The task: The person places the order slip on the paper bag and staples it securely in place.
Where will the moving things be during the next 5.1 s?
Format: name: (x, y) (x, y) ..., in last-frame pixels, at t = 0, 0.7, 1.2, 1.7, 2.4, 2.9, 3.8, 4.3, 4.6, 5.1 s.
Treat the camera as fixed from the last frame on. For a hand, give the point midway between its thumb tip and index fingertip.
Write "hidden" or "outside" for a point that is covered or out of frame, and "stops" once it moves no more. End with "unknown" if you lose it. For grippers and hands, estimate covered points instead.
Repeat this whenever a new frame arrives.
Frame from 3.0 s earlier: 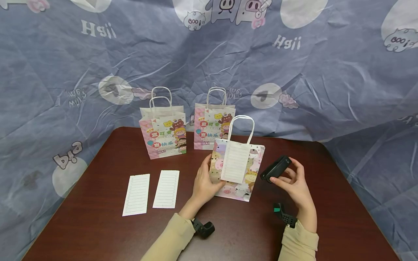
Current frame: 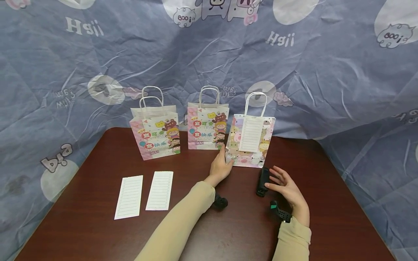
pastel animal-print paper bag with stapled slip: (250, 141) (250, 141) (250, 141) (250, 141) (250, 141) (250, 141) (254, 140) (259, 138) stops
left hand: (233, 152) (229, 161) (226, 173) (215, 181) (175, 188) (163, 189) (168, 191) stops
right hand: (275, 175) (274, 166) (269, 161) (260, 158) (236, 160) (222, 160) (222, 154) (226, 150) (227, 146) (226, 143)

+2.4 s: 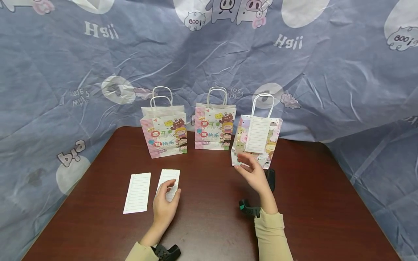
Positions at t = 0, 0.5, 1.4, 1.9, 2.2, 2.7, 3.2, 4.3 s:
pastel animal-print paper bag with stapled slip: (256, 142) (256, 142) (260, 141) (265, 139) stops
pink and white cartoon paper bag: (215, 127) (215, 127) (215, 127) (215, 127) (215, 127) (215, 127) (214, 129) (216, 138)
white lined order slip: (168, 185) (168, 185) (169, 188) (171, 188) (171, 189) (171, 189) (172, 191) (175, 197)
left hand: (182, 186) (170, 186) (175, 189) (176, 189) (177, 190) (177, 190) (178, 190) (174, 184)
right hand: (242, 160) (228, 160) (228, 155) (232, 150) (233, 147) (233, 144) (231, 146) (234, 155)

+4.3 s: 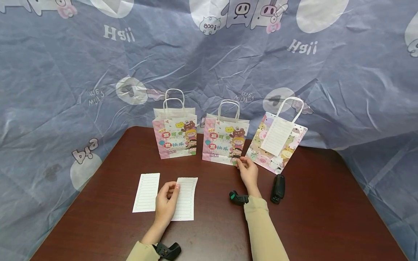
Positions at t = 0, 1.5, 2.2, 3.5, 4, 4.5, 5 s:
pink and white cartoon paper bag: (225, 141) (228, 158) (227, 166) (222, 179) stops
white lined order slip: (184, 199) (211, 173) (214, 170) (219, 176) (221, 180) stops
left hand: (183, 186) (210, 166) (212, 163) (217, 168) (209, 164) (209, 161) (212, 162)
right hand: (243, 159) (249, 175) (252, 168) (240, 166) (241, 168) (244, 165) (242, 168)

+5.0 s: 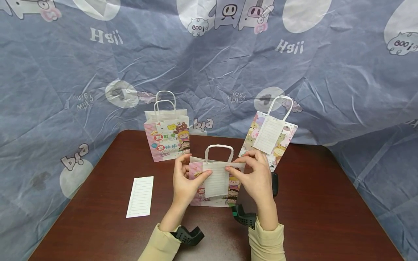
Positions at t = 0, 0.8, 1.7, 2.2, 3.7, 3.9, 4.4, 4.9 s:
black stapler: (274, 185) (274, 185) (274, 185) (274, 185) (268, 184) (266, 183) (263, 177) (258, 169)
left hand: (205, 163) (209, 171) stops
right hand: (235, 168) (233, 171) (255, 162) (266, 164) (273, 172) (271, 171) (274, 165) (272, 153)

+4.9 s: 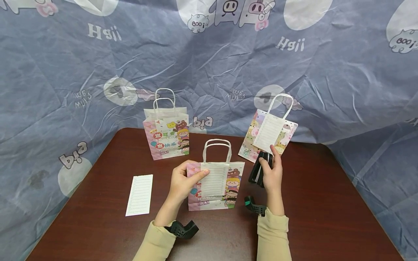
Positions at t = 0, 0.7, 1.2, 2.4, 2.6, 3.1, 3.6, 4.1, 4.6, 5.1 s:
black stapler: (261, 168) (260, 169) (255, 172) (250, 177) (250, 178) (248, 175) (246, 177) (250, 177) (250, 176) (240, 172)
pink and white cartoon paper bag: (214, 186) (215, 187) (219, 189) (227, 200) (227, 200) (229, 202) (229, 204) (231, 205) (231, 206) (226, 203)
white lined order slip: (214, 179) (215, 180) (220, 183) (229, 194) (229, 195) (229, 197) (229, 199) (233, 201) (233, 200) (228, 198)
left hand: (210, 170) (212, 170) (218, 174) (230, 184) (231, 185) (233, 187) (234, 189) (238, 191) (241, 192) (235, 187)
right hand: (272, 151) (270, 150) (259, 155) (258, 163) (259, 164) (250, 163) (250, 164) (251, 165) (250, 165) (249, 157)

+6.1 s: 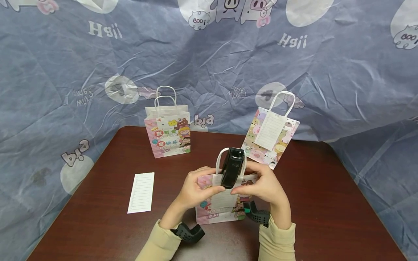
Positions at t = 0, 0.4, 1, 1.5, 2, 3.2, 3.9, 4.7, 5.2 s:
black stapler: (233, 168) (228, 163) (220, 156) (221, 159) (224, 163) (259, 150) (258, 156) (258, 168) (256, 177)
pink and white cartoon paper bag: (225, 198) (223, 196) (216, 191) (218, 192) (219, 191) (217, 173) (219, 164) (217, 157) (220, 154)
white lined order slip: (225, 193) (223, 190) (215, 186) (217, 186) (218, 187) (218, 168) (218, 158) (218, 151) (220, 147)
left hand: (228, 181) (225, 176) (218, 171) (218, 173) (220, 174) (206, 165) (206, 165) (203, 166) (208, 167)
right hand: (237, 180) (231, 176) (224, 169) (230, 168) (231, 168) (265, 152) (265, 157) (264, 167) (261, 174)

